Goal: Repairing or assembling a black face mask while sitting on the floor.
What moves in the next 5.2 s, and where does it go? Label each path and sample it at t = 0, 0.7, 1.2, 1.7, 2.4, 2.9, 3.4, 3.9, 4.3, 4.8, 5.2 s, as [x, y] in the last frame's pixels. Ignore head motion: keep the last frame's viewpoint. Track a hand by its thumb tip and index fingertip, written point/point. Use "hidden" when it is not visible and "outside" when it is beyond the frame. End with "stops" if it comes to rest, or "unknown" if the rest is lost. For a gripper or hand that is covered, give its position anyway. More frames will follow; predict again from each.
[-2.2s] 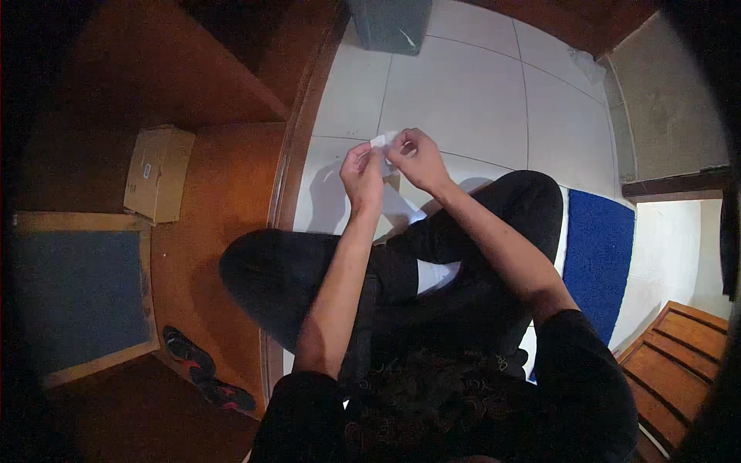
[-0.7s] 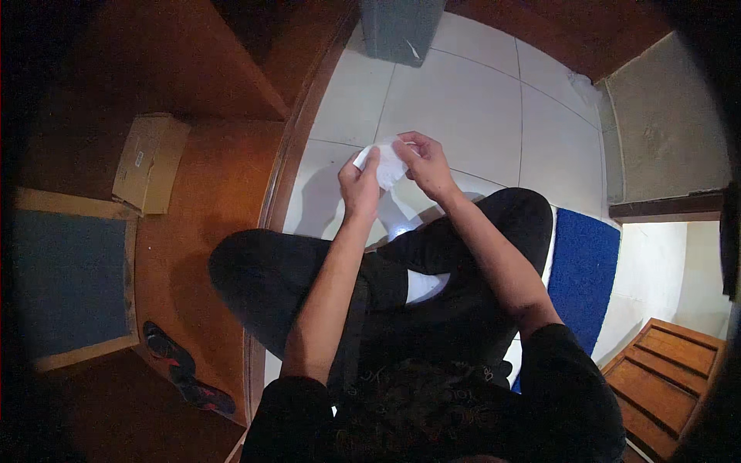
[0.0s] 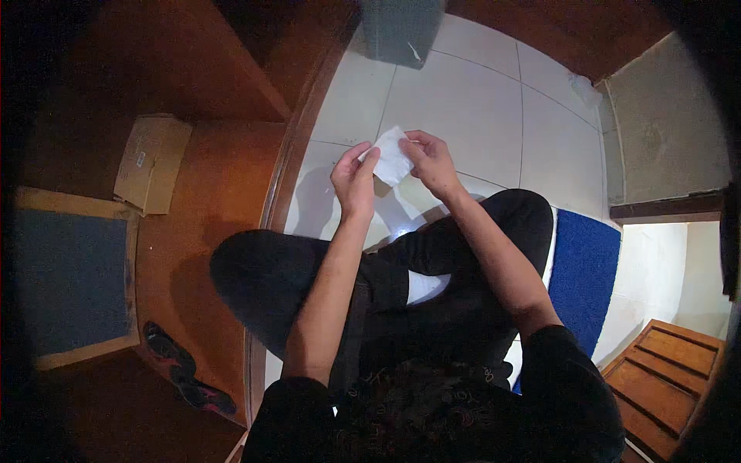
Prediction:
white piece of paper: [389, 157] [388, 162] [392, 176] [390, 173] [395, 158] [391, 155] [395, 146] [397, 125] [366, 136] [387, 121] outside
left hand: [375, 150]/[370, 144] [364, 145]/[361, 140] [382, 147]/[388, 148] [370, 146]/[372, 145] [383, 152]/[390, 156] [383, 150]/[385, 154] [379, 149]/[387, 155] [380, 143]/[383, 150] [386, 136]/[389, 137] [362, 127]/[353, 123] [377, 131]/[358, 126]
right hand: [403, 141]/[399, 141] [405, 144]/[400, 140] [399, 156]/[389, 154] [399, 154]/[391, 153] [406, 145]/[401, 143] [401, 143]/[397, 150] [408, 139]/[416, 155] [423, 125]/[416, 119] [402, 153]/[394, 141] [418, 101]/[411, 100] outside

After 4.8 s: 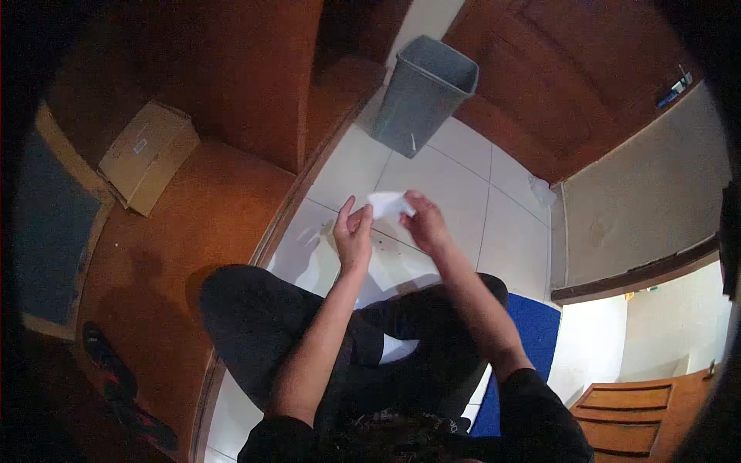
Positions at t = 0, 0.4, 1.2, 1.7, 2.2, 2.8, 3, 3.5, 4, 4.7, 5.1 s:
white piece of paper: [389, 205] [487, 60] [455, 179] [455, 179] [456, 186] [447, 174] [450, 145] [466, 35] hidden hidden hidden
left hand: [371, 207]/[360, 198] [381, 212]/[363, 202] [379, 229]/[375, 220] [383, 236]/[377, 228] [381, 239]/[375, 231] [394, 247]/[387, 236] [399, 249]/[394, 236] [401, 249]/[393, 232] [396, 276]/[394, 267] [387, 287]/[380, 284] [385, 290]/[382, 284]
right hand: [417, 194]/[411, 191] [504, 70]/[495, 72] [437, 200]/[439, 195] [442, 196]/[454, 185] [431, 202]/[449, 197] [451, 184]/[454, 180] [467, 153]/[469, 150] [490, 50]/[478, 53] [416, 221]/[415, 214] [343, 257]/[340, 230] [354, 246]/[352, 237]

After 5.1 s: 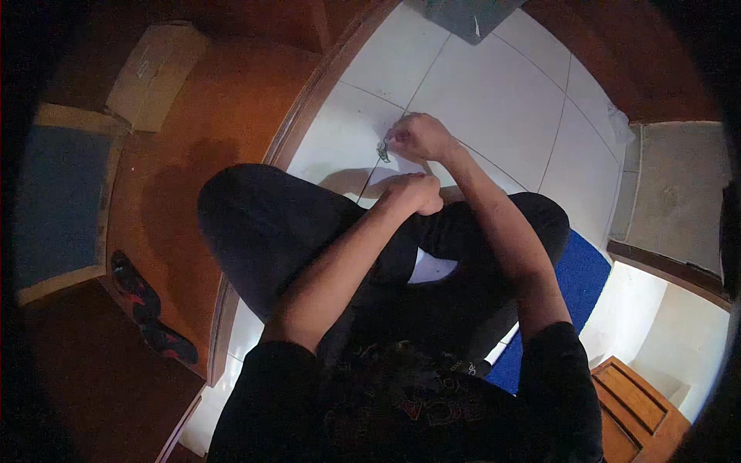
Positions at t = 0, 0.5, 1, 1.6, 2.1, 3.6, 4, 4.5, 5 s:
small dark bunch of thin strands: [383, 150] [384, 153] [386, 141] [398, 106] [417, 95] [411, 109] [417, 108] [418, 105] [414, 117]
left hand: [429, 200]/[426, 193] [433, 197]/[426, 192] [431, 197]/[428, 192] [445, 164]/[436, 161] [418, 103]/[413, 95] [399, 103]/[402, 103] [410, 104]/[410, 100] [421, 110]/[403, 97] [411, 116]/[398, 104]
right hand: [395, 144]/[393, 133] [392, 158]/[387, 151] [394, 145]/[391, 141] [407, 113]/[402, 112] [424, 103]/[418, 102] [449, 88]/[444, 89] [424, 111]/[421, 107] [426, 106]/[423, 106] [464, 87]/[459, 93]

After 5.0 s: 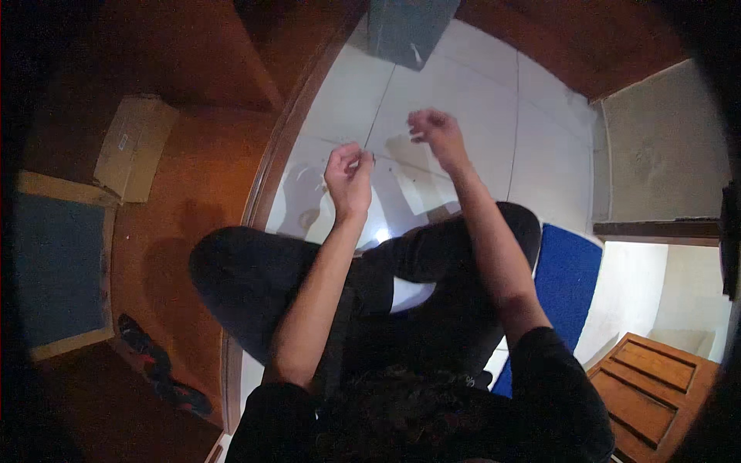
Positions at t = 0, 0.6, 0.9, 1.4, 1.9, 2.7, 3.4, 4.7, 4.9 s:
small dark bunch of thin strands: [370, 156] hidden hidden hidden [402, 164] [381, 153] [386, 153] [383, 148] [385, 147]
left hand: [368, 155]/[355, 146] [396, 162]/[393, 156] [403, 165]/[398, 158] [404, 164]/[401, 156] [404, 169]/[402, 163] [374, 149]/[369, 142] [380, 155]/[379, 151] stops
right hand: [413, 115]/[410, 122] [407, 142]/[403, 143] [438, 64]/[433, 63] outside [410, 155]/[407, 150] [393, 156]/[389, 154] [400, 155]/[399, 149] [406, 142]/[402, 136] [407, 142]/[405, 137]

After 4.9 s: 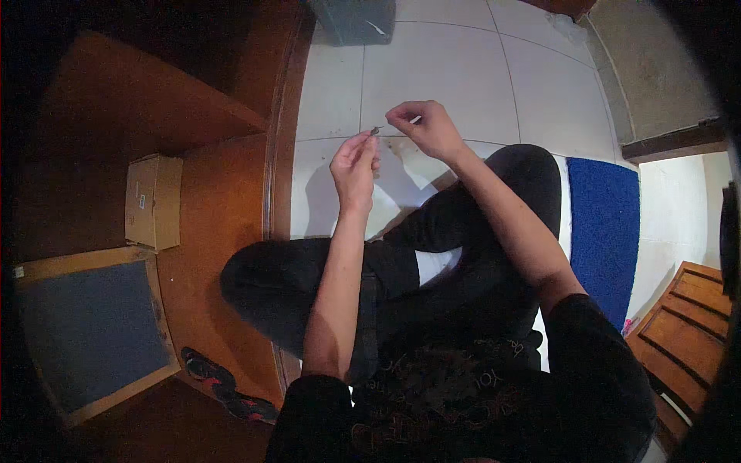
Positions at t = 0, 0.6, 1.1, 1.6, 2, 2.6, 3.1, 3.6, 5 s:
small dark bunch of thin strands: [374, 131] [356, 132] [364, 134] [372, 127] [373, 131] stops
left hand: [372, 139]/[371, 133] [353, 140]/[349, 139] [359, 142]/[356, 140] [368, 134]/[367, 132] [370, 137]/[368, 133] [369, 137]/[371, 134] [372, 138]/[373, 136] [375, 139]/[382, 140] [376, 144]/[374, 135]
right hand: [392, 120]/[391, 115] [386, 113]/[386, 113] [372, 68]/[375, 67] [386, 134]/[384, 124] [384, 131]/[383, 125] [384, 140]/[383, 133] [384, 133]/[383, 133] stops

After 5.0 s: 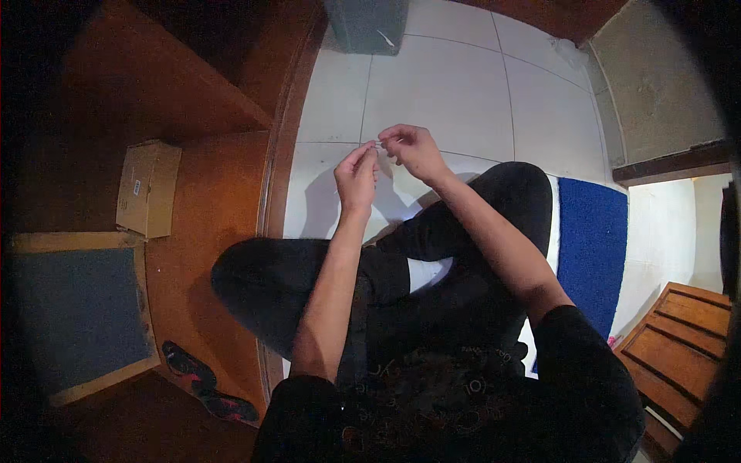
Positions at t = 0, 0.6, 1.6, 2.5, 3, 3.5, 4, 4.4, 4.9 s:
right hand: [386, 141]/[381, 138] [382, 142]/[381, 138] outside [384, 146]/[383, 142] [383, 143]/[383, 143] [385, 137]/[385, 139] [403, 123]/[399, 126] [407, 124]/[404, 125] [398, 179]/[395, 177]

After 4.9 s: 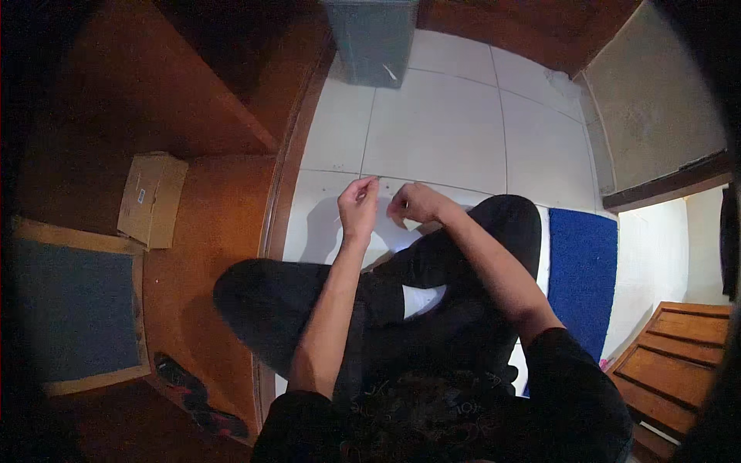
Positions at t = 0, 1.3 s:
right hand: [397, 209]/[394, 207] [385, 100]/[387, 85]

